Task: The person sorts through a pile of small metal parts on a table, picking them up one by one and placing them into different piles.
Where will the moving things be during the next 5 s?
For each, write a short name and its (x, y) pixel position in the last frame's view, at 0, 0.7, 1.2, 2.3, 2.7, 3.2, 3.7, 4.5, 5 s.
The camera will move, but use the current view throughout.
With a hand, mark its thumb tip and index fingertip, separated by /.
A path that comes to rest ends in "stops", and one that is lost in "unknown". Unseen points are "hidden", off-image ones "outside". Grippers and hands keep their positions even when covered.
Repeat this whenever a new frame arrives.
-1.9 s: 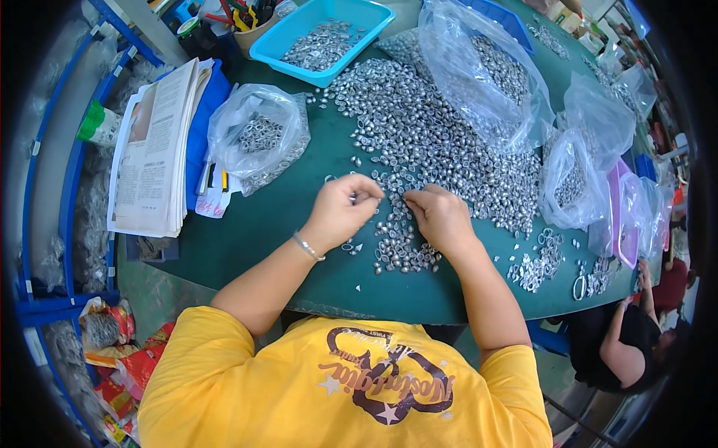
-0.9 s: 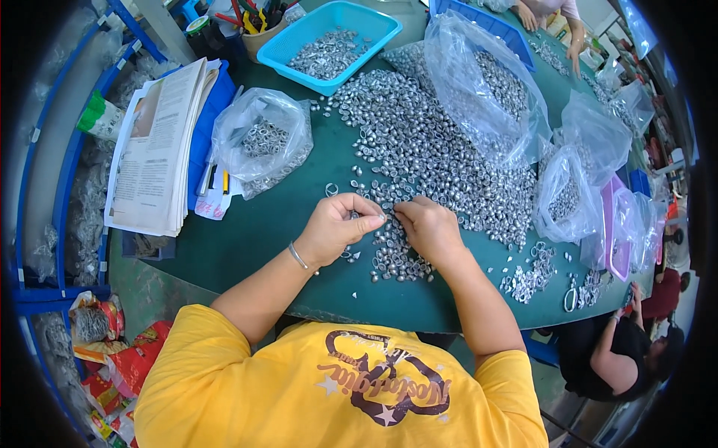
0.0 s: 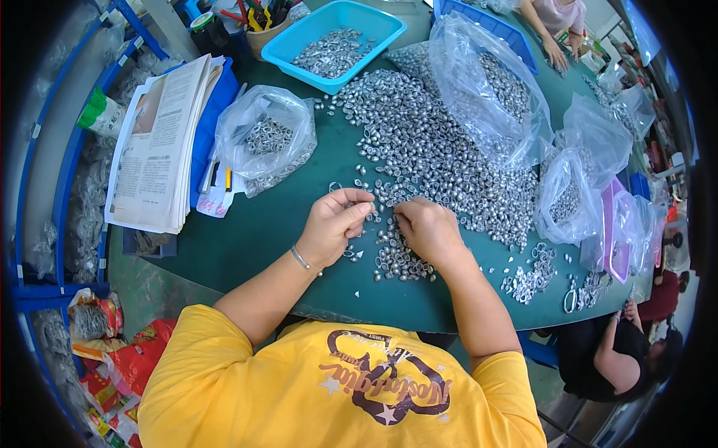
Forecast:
handful of small silver metal parts: hidden (424, 225) hidden hidden (408, 178) hidden hidden hidden hidden
handful of small silver metal parts: hidden hidden hidden hidden (350, 187) hidden hidden (334, 189) (335, 172)
left hand: (365, 205)/(367, 201) (383, 211)/(377, 206) (376, 206)/(376, 198) (368, 171)/(363, 167) (377, 192)/(377, 182) (360, 186)/(353, 185) (357, 188)/(357, 185) (359, 193)/(363, 188) (358, 177)/(355, 171)
right hand: (400, 216)/(398, 212) (426, 225)/(421, 220) (396, 207)/(393, 202) (382, 168)/(387, 168) (417, 171)/(414, 175) (384, 182)/(388, 180) (386, 185)/(385, 181) (379, 196)/(381, 193) (390, 198)/(388, 197)

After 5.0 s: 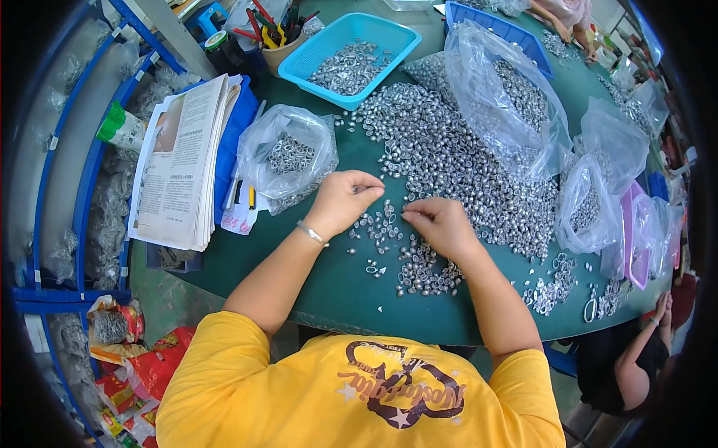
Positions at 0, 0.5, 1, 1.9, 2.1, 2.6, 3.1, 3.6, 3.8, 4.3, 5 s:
handful of small silver metal parts: hidden hidden (458, 213) (468, 230) (474, 226) (490, 214) (461, 217) (432, 220) (454, 222) (460, 246) (467, 276)
handful of small silver metal parts: (358, 189) (365, 201) (362, 206) (356, 215) (363, 207) (356, 223) (364, 220) (371, 218) (385, 233) (368, 239) (393, 251)
left hand: (381, 194)/(377, 188) (383, 204)/(384, 199) (385, 202)/(384, 196) (369, 215)/(375, 209) (357, 207)/(363, 203) (351, 210)/(356, 209) (378, 216)/(377, 210) (399, 225)/(399, 225) (401, 235)/(407, 237) (390, 247)/(392, 240) (410, 254)/(419, 251)
right hand: (412, 214)/(410, 212) (424, 206)/(421, 206) (442, 197)/(436, 196) (454, 210)/(448, 213) (426, 219)/(422, 215) (487, 194)/(482, 200) (431, 214)/(432, 212) (432, 225)/(430, 217) (461, 227)/(457, 223) (441, 264)/(441, 258) (461, 262)/(460, 257)

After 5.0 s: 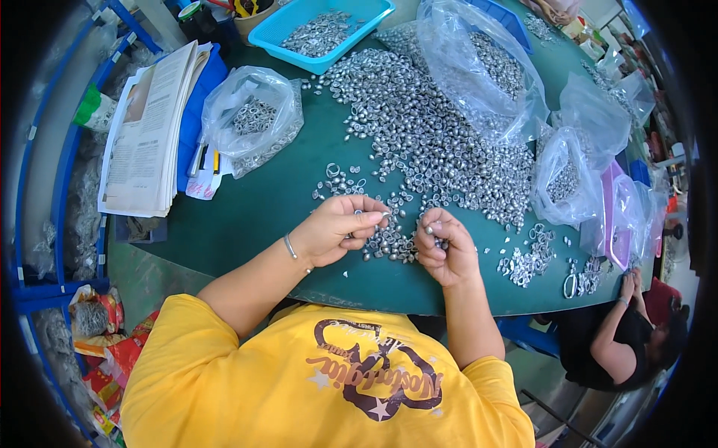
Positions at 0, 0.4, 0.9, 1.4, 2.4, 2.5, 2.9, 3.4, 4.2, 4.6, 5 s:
handful of small silver metal parts: (438, 240) (433, 241) (408, 237) (404, 242) hidden hidden hidden hidden hidden hidden hidden
handful of small silver metal parts: hidden hidden hidden hidden hidden hidden hidden hidden (401, 231) (384, 231) hidden
left hand: (376, 215)/(386, 213) (382, 224)/(391, 217) (386, 231)/(386, 222) (384, 209)/(388, 208) (336, 190)/(338, 181) (311, 190)/(309, 181) (368, 222)/(374, 216) (395, 225)/(399, 222) (392, 226)/(402, 224) (378, 217)/(395, 221) (402, 213)/(407, 205)
right hand: (431, 225)/(429, 220) (428, 223)/(421, 219) (397, 229)/(396, 222) (401, 214)/(396, 214) (534, 64)/(525, 64) (525, 83)/(517, 77) (439, 232)/(435, 226) (429, 236)/(427, 233) (426, 240)/(424, 236) (441, 249)/(439, 235) (433, 226)/(433, 222)

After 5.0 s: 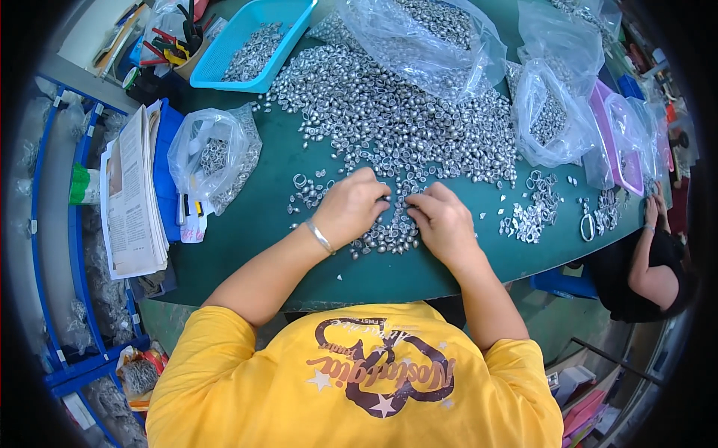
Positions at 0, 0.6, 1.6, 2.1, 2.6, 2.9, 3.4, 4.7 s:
handful of small silver metal parts: hidden hidden hidden hidden (332, 210) (332, 213) (331, 220) (344, 227)
left hand: (382, 201)/(385, 192) (331, 183)/(339, 174) (332, 183)/(332, 179) (358, 199)/(356, 191) (346, 212)/(344, 207) (351, 220)/(349, 212) (349, 222)/(348, 217) (352, 207)/(362, 202)
right hand: (417, 206)/(415, 202) (418, 203)/(414, 200) (384, 203)/(384, 198) (380, 201)/(377, 196) (401, 194)/(399, 196) (371, 219)/(370, 215) (388, 216)/(383, 211) (392, 216)/(388, 212)

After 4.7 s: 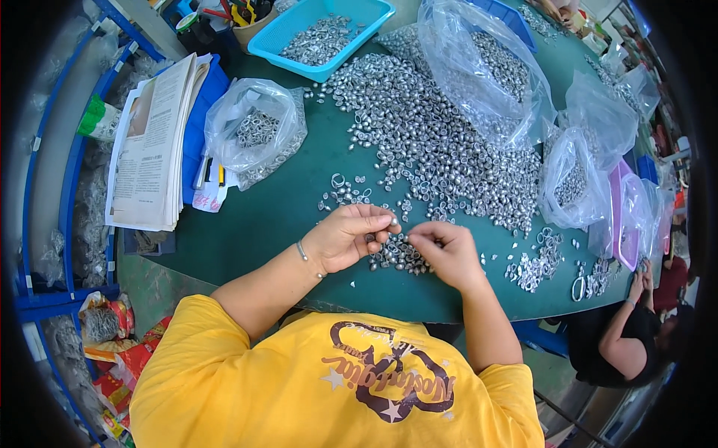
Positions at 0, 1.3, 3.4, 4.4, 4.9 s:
handful of small silver metal parts: (370, 236) hidden (364, 228) (350, 240) (342, 234)
left hand: (383, 219)/(393, 217) (386, 237)/(392, 228) (382, 239)/(383, 237) (357, 221)/(363, 215) (366, 242)/(367, 236)
right hand: (416, 237)/(413, 233) (411, 255)/(410, 247) (423, 248)/(418, 247) (391, 260)/(390, 252) (398, 246)/(395, 240)

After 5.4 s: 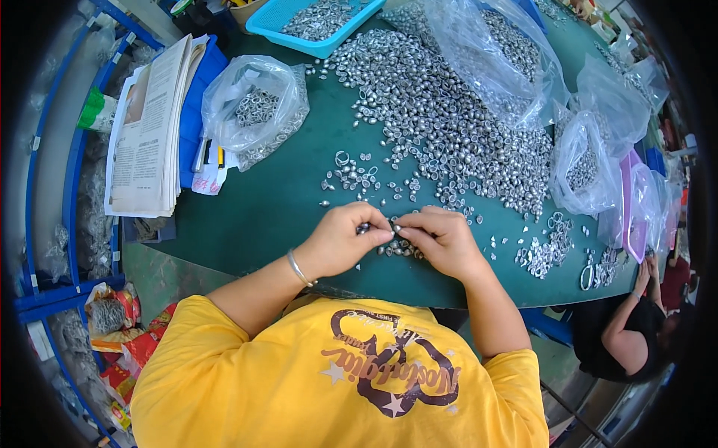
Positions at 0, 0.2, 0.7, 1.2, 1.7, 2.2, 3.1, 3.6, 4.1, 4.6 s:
handful of small silver metal parts: (362, 228) (361, 220) (377, 240) (371, 240) (364, 240) (368, 241) (375, 243) (373, 250) (378, 254) (395, 289)
handful of small silver metal parts: hidden (417, 233) hidden hidden hidden hidden (457, 263) (451, 281) (447, 279) (444, 265)
left hand: (386, 234)/(386, 232) (380, 224)/(384, 226) (391, 245)/(390, 239) (393, 246)/(394, 241) (378, 228)/(386, 226) (396, 254)/(398, 244) (397, 252)/(397, 247) (391, 232)/(403, 238) (393, 238)/(400, 246) (394, 294)/(396, 284)
right hand: (405, 231)/(401, 224) (418, 236)/(410, 228) (413, 244)/(413, 240) (443, 246)/(442, 245) (448, 241)/(442, 242) (418, 247)/(416, 241) (452, 245)/(447, 240) (445, 255)/(431, 258) (442, 255)/(429, 249) (429, 264)/(428, 255)

